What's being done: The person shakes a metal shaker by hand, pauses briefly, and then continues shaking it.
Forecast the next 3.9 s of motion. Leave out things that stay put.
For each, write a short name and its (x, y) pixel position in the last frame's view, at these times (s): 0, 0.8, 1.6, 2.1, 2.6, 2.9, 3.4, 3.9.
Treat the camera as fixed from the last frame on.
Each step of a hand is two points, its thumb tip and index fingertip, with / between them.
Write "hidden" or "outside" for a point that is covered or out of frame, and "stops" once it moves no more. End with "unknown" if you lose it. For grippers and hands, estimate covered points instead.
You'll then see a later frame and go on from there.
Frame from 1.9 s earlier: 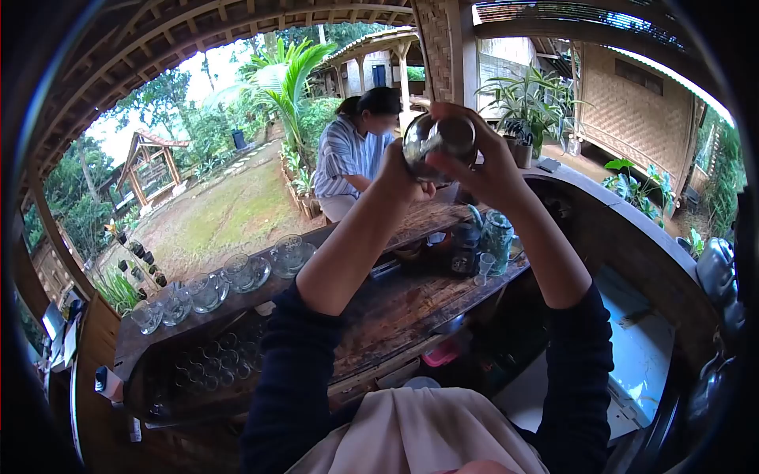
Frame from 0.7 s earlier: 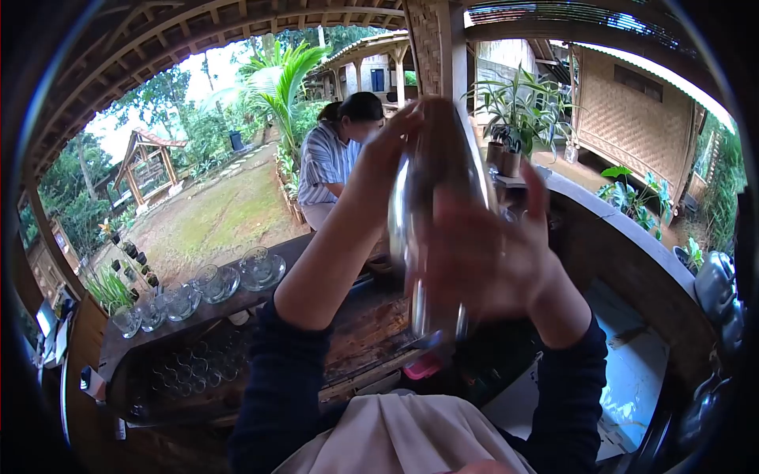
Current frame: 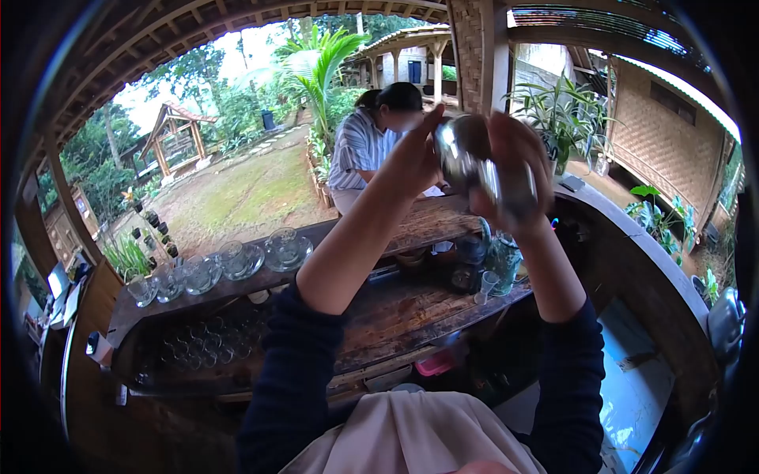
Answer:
metal cocktail shaker: (484, 166) (338, 333) (210, 277) (179, 287) (182, 287) (173, 323) (161, 309) (164, 302)
left hand: (442, 116)/(456, 114) (292, 271)/(318, 204) (208, 270)/(221, 262) (171, 274)/(187, 266) (178, 279)/(186, 273) (158, 277)/(176, 265) (146, 272)/(159, 261) (150, 259)/(167, 244)
right hand: (466, 208)/(490, 153) (345, 381)/(329, 409) (201, 309)/(190, 280) (178, 320)/(161, 285) (165, 306)/(160, 283) (173, 357)/(156, 345) (168, 342)/(156, 338) (166, 333)/(151, 322)

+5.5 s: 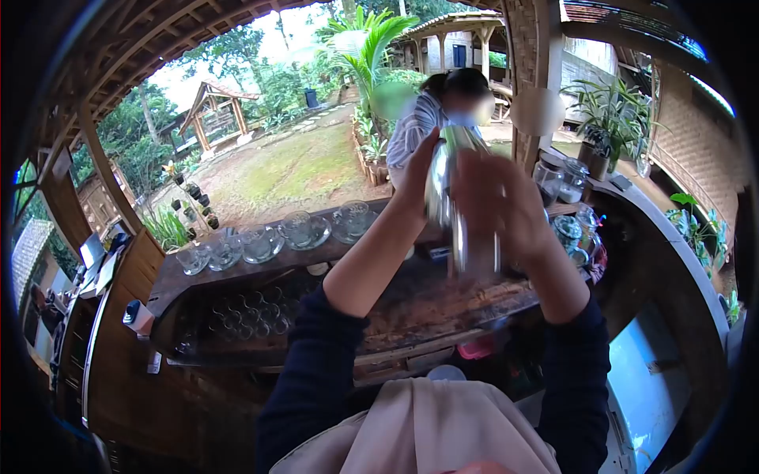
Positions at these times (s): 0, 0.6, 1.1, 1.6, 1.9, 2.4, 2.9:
metal cocktail shaker: (463, 192) (571, 147) (597, 153) (606, 129) (624, 251) (619, 273) (568, 283)
left hand: (435, 134)/(467, 142) (526, 145)/(545, 155) (565, 144)/(583, 157) (566, 125)/(584, 144) (571, 113)/(592, 116) (598, 154)/(608, 122) (520, 186)/(544, 146)
right hand: (466, 229)/(464, 208) (581, 175)/(587, 142) (608, 179)/(620, 151) (623, 152)/(631, 117) (628, 270)/(653, 269) (602, 278)/(617, 257) (548, 350)/(569, 342)

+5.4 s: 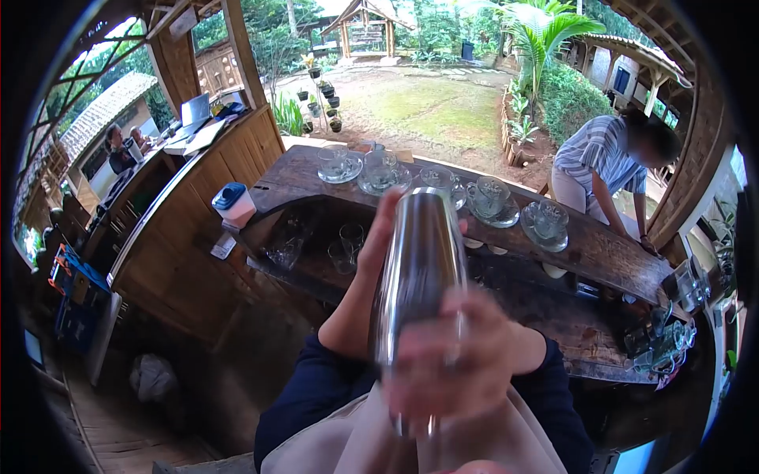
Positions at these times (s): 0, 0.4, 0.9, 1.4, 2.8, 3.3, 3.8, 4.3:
metal cocktail shaker: (420, 302) (411, 260) (443, 242) (527, 225) (730, 286) hidden hidden hidden
left hand: (387, 220)/(412, 198) (391, 200)/(430, 196) (431, 196)/(462, 193) (473, 207)/(502, 206) (723, 270)/(728, 276) unknown
right hand: (422, 384)/(408, 383) (403, 322)/(397, 301) (442, 293)/(445, 257) (532, 264)/(550, 224) unknown

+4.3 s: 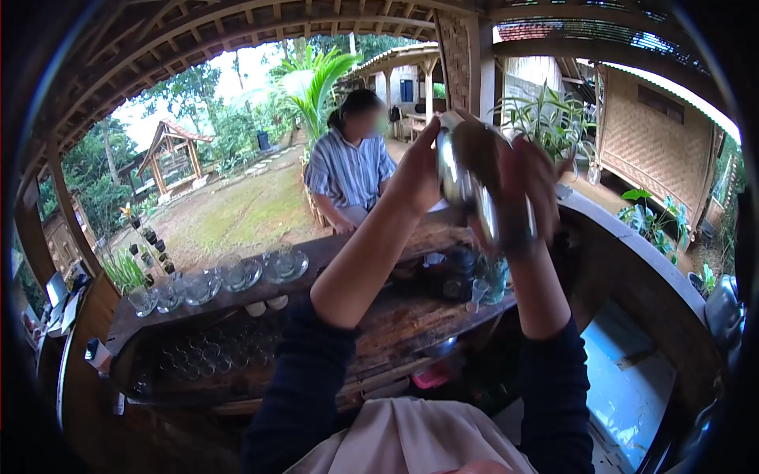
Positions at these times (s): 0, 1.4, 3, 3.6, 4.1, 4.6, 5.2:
metal cocktail shaker: (482, 178) (447, 243) (198, 302) (177, 290) (175, 298) (166, 298) (205, 284)
left hand: (432, 130)/(454, 126) (398, 132)/(418, 107) (186, 283)/(208, 264) (180, 296)/(191, 282) (170, 300)/(181, 287) (169, 298)/(181, 287) (207, 293)/(213, 284)
right hand: (471, 193)/(496, 158) (425, 212)/(441, 181) (195, 332)/(185, 315) (164, 307)/(159, 282) (166, 316)/(161, 286) (160, 328)/(150, 297) (187, 302)/(180, 276)

